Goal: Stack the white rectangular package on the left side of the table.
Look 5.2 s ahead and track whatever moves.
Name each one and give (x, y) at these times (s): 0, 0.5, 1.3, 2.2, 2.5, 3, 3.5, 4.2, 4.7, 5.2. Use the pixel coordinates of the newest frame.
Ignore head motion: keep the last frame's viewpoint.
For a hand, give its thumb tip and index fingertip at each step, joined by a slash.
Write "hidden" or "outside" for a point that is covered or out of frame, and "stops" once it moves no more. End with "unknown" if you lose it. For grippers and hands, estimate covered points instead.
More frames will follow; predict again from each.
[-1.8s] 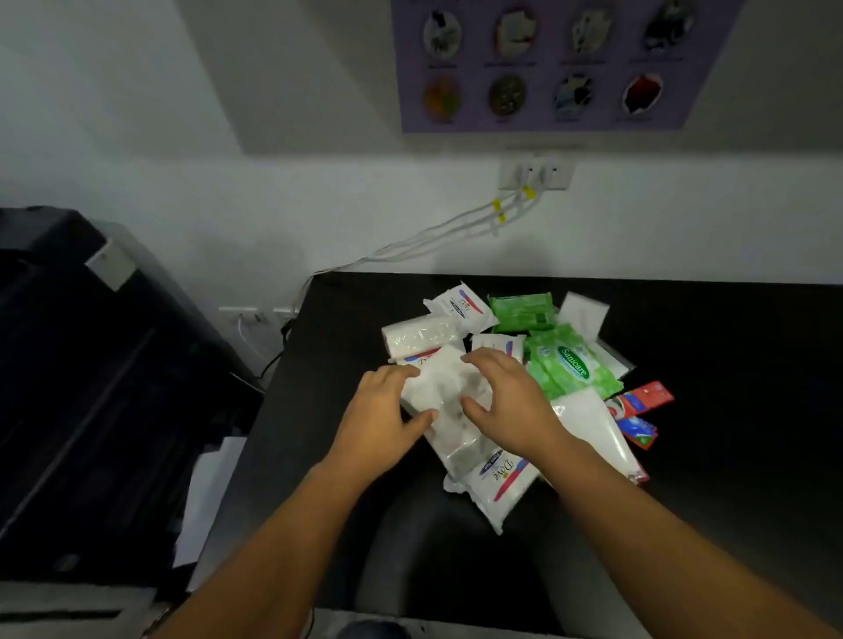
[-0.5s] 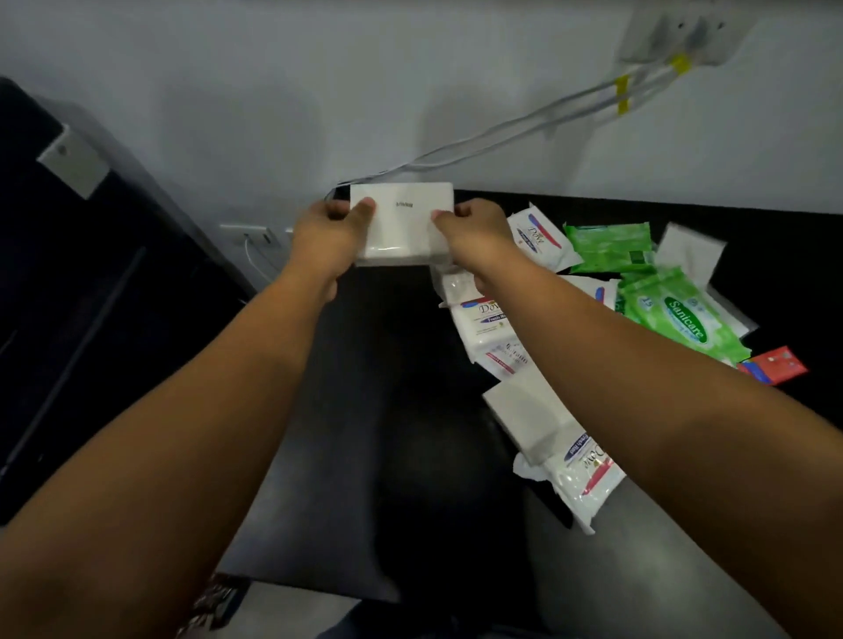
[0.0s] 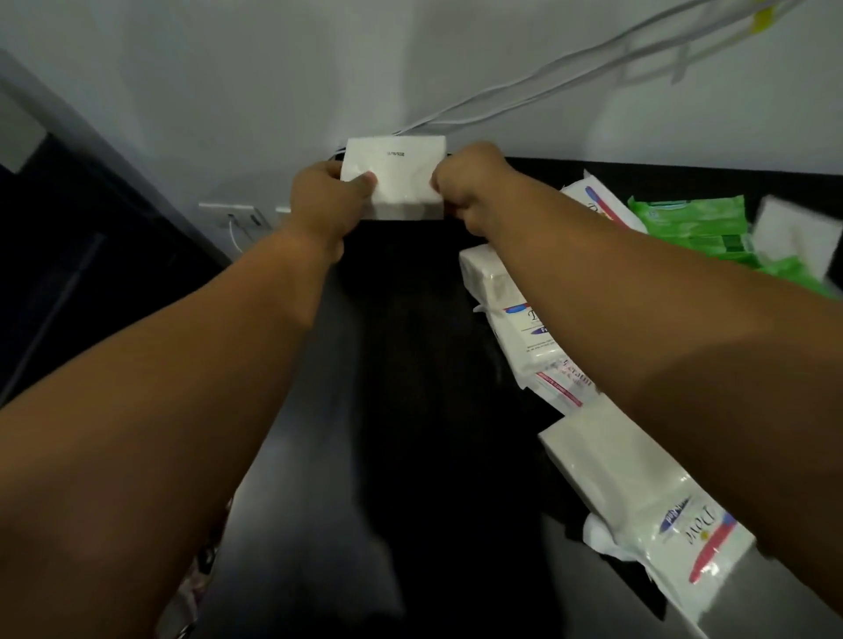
white rectangular tissue pack: (485, 274) (485, 274) (516, 263) (490, 237) (427, 172) (395, 120) (394, 132) (390, 143) stops
white rectangular tissue pack: (613, 461) (613, 461) (613, 461) (613, 461) (613, 461) (613, 461) (613, 461) (613, 461) (617, 448) (593, 407)
left hand: (371, 178)/(366, 174) (371, 153)/(358, 152) (539, 300)/(505, 227) (469, 265)/(447, 212) (400, 157)/(375, 163) (360, 121)/(357, 116) (363, 122)/(347, 127) (518, 241)/(511, 205) (682, 552)/(597, 408) (610, 480)/(566, 403)
right hand: (437, 187)/(433, 181) (433, 177)/(434, 168) (545, 233)/(541, 206) (546, 249)/(551, 197) (479, 142)/(500, 138) (433, 108)/(441, 135) (436, 117)/(440, 150) (599, 242)/(581, 234) (688, 515)/(644, 390) (660, 465)/(632, 346)

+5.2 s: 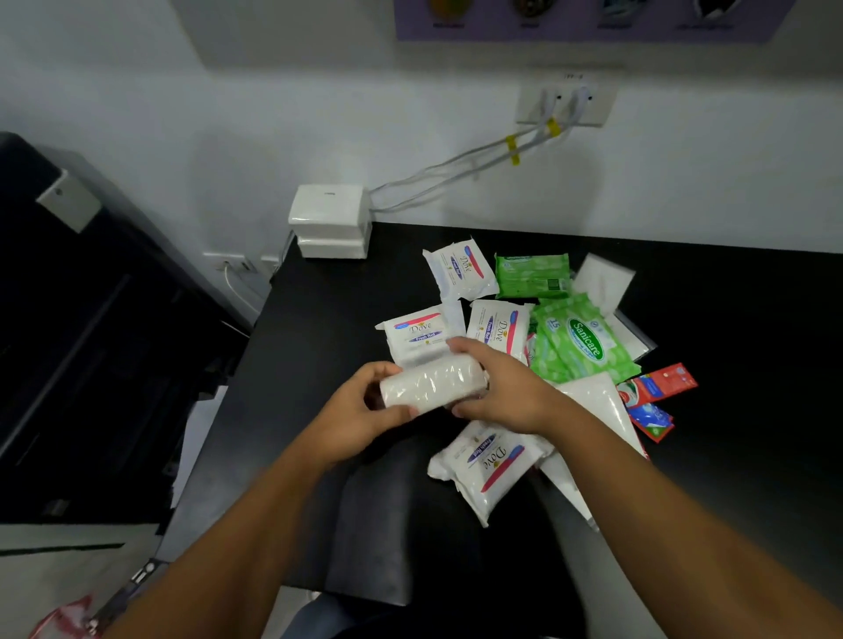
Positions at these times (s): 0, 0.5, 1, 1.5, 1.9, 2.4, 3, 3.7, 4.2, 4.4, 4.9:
white rectangular tissue pack: (433, 383) (361, 274) (319, 175) (322, 186) stops
white rectangular tissue pack: (601, 408) (601, 408) (601, 408) (601, 408) (601, 408) (601, 408) (597, 427) (549, 385) (401, 289) (349, 224) (306, 133)
left hand: (415, 412)/(405, 375) (329, 273)/(324, 267) (284, 176)/(283, 173) (295, 184)/(290, 188) (292, 178)/(289, 189) (346, 223)/(340, 208) (566, 397)/(558, 362) (552, 392)/(544, 328) (375, 306)/(369, 276) (322, 234)/(317, 226) (276, 125)/(271, 162)
right hand: (455, 410)/(447, 342) (380, 268)/(399, 258) (346, 179)/(340, 188) (337, 191)/(346, 195) (339, 197)/(355, 196) (396, 253)/(394, 244) (574, 473)/(627, 414) (567, 419)/(571, 364) (463, 269)/(429, 283) (385, 232)/(388, 214) (334, 127)/(346, 161)

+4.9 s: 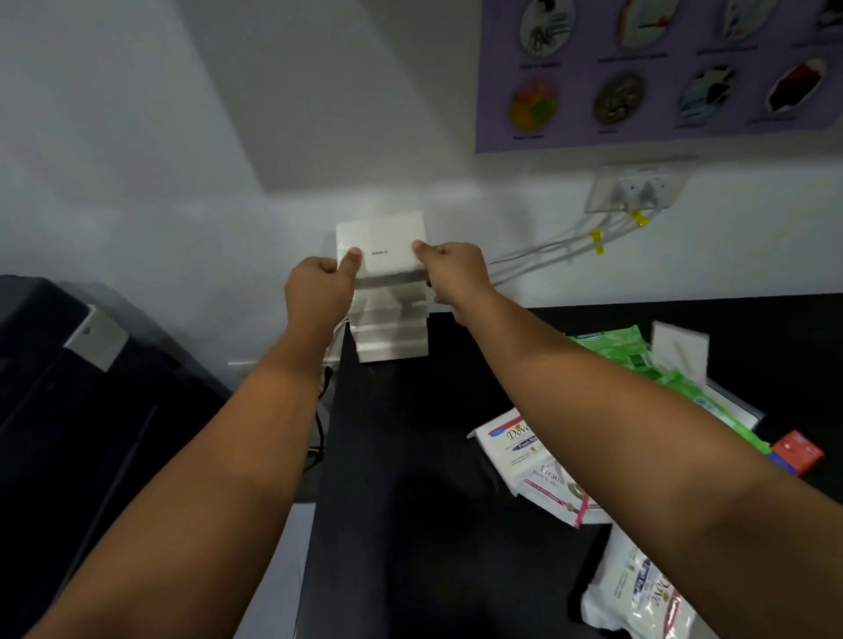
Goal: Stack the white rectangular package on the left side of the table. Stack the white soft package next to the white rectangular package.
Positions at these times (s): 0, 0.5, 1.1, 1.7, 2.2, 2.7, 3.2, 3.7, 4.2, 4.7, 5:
white rectangular tissue pack: (393, 349) (393, 349) (393, 349) (385, 352) (384, 373) (396, 376) (376, 364) stops
white rectangular tissue pack: (391, 331) (391, 331) (391, 331) (381, 333) (381, 353) (391, 355) (375, 348) stops
white rectangular tissue pack: (389, 304) (389, 304) (389, 304) (379, 312) (379, 331) (385, 332) (372, 326) (371, 325) (376, 321) stops
white rectangular tissue pack: (382, 248) (374, 265) (374, 265) (374, 266) (376, 289) (376, 285) (369, 273) stops
white soft Dove wipes pack: (511, 445) (511, 445) (511, 445) (511, 445) (511, 445) (511, 445) (511, 445) (511, 445) (511, 445) (530, 430) (537, 442)
left hand: (354, 245)/(346, 280) (351, 267)/(367, 285) (343, 257)/(368, 284) (334, 303)/(377, 317) (331, 307)/(371, 314) (342, 311)/(385, 313) (349, 277)/(386, 290) (324, 282)/(372, 292) (375, 365)/(381, 374) (527, 436)/(486, 410) (551, 447)/(503, 424)
right hand: (415, 240)/(422, 269) (401, 253)/(411, 277) (401, 254)/(400, 282) (430, 288)/(394, 314) (423, 325)/(390, 337) (428, 267)/(407, 314) (402, 295)/(368, 317) (387, 286)/(366, 310) (423, 351)/(422, 364) (587, 434)/(587, 409) (594, 452)/(631, 411)

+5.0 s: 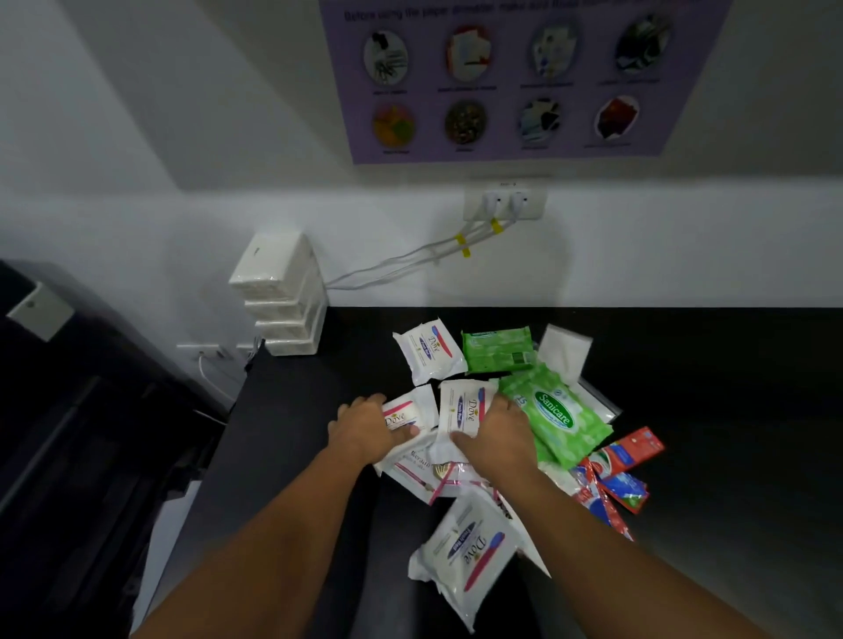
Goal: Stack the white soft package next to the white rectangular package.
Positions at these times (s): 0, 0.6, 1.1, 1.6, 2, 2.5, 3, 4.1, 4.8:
white soft Dove wipes pack: (406, 422) (340, 470) (324, 503) stops
white soft Dove wipes pack: (465, 414) (454, 412) (339, 442) (314, 459) (319, 463) (324, 482) stops
white soft Dove wipes pack: (429, 350) (429, 350) (429, 350) (429, 350) (429, 350) (427, 349) (436, 352) (316, 438) (310, 455)
left hand: (417, 426)/(386, 406) (356, 476)/(337, 450) (331, 415)/(329, 394) (302, 464)/(301, 466) (304, 461)/(301, 460) (377, 362)/(361, 344) (426, 331)/(410, 322) (284, 439)/(288, 450) (278, 445)/(262, 430)
right hand: (452, 433)/(497, 401) (442, 434)/(473, 413) (357, 457)/(352, 413) (325, 447)/(343, 433) (326, 452)/(344, 449) (417, 366)/(427, 373) (432, 365)/(429, 368) (343, 430)/(349, 449) (369, 445)/(379, 427)

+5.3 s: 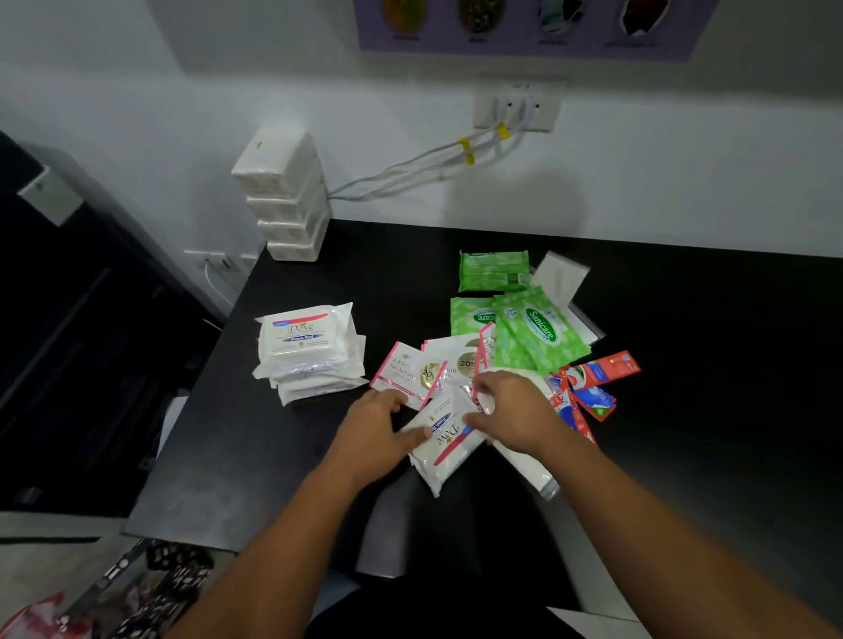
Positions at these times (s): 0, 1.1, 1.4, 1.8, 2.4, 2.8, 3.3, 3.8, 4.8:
white soft Dove wipes pack: (319, 386) (319, 386) (319, 386) (319, 386) (319, 386) (325, 381) (324, 377) (332, 338) (348, 283)
white soft Dove wipes pack: (316, 370) (316, 370) (316, 370) (316, 370) (316, 370) (325, 369) (328, 366) (335, 330) (346, 272)
white soft Dove wipes pack: (304, 337) (304, 337) (304, 337) (304, 337) (304, 337) (302, 347) (311, 345) (319, 311) (339, 256)
white soft Dove wipes pack: (445, 433) (400, 337) (351, 303) (305, 311) (312, 322) (311, 325) (319, 321) (340, 284) (346, 200)
left hand: (429, 430)/(407, 400) (396, 355)/(385, 330) (299, 296)/(292, 278) (269, 322)/(262, 317) (262, 316)/(270, 339) (284, 335)/(283, 377) (300, 301)/(314, 318) (311, 282)/(323, 279) (332, 217)/(339, 211)
right hand: (462, 417)/(475, 387) (412, 366)/(419, 357) (368, 315)/(374, 301) (312, 295)/(328, 292) (304, 290)/(339, 268) (291, 306)/(310, 314) (323, 312)/(315, 327) (345, 278)/(341, 279) (342, 211)/(351, 210)

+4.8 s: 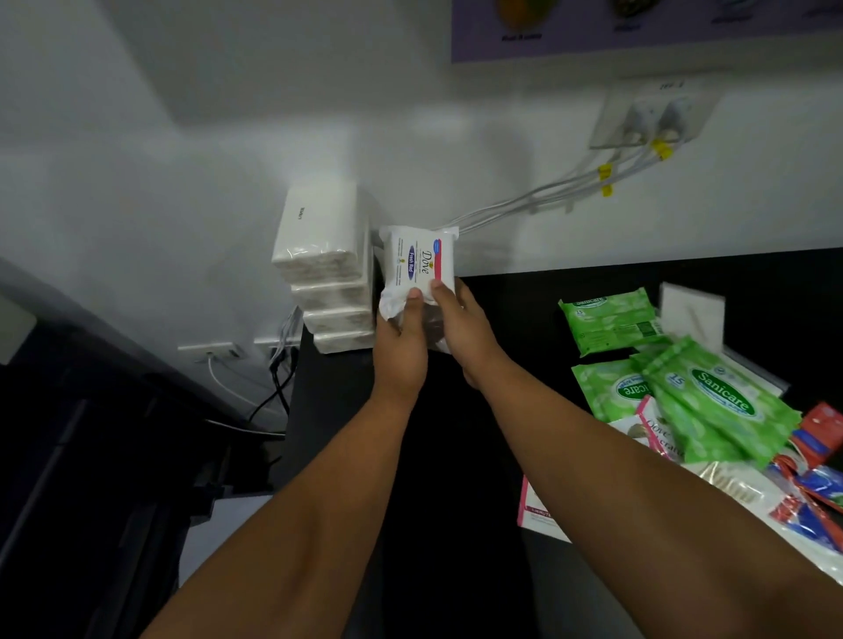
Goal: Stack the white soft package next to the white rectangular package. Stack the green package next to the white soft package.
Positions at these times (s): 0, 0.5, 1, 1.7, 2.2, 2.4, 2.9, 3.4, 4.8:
white soft Dove wipes pack: (444, 374) (436, 339) (419, 336) stops
white soft Dove wipes pack: (441, 360) (432, 325) (419, 320) stops
white soft Dove wipes pack: (439, 348) (429, 312) (419, 305) stops
green Sanicare wipes pack: (724, 394) (724, 394) (724, 394) (746, 396) (734, 391) (722, 381) (556, 368) (505, 327) (503, 307)
left hand: (415, 293)/(414, 281) (421, 291)/(416, 279) (444, 359)/(436, 345) (705, 387)/(671, 363) (717, 390)/(672, 365) (704, 379)/(671, 364) (527, 358)/(515, 338) (513, 393)/(496, 361) (565, 354)/(558, 334)
right hand: (426, 283)/(426, 276) (432, 282)/(430, 274) (459, 331)/(457, 322) (774, 429)/(779, 418) (754, 444)/(783, 414) (753, 429)/(751, 401) (586, 384)/(576, 358) (538, 350)/(522, 341) (595, 339)/(582, 316)

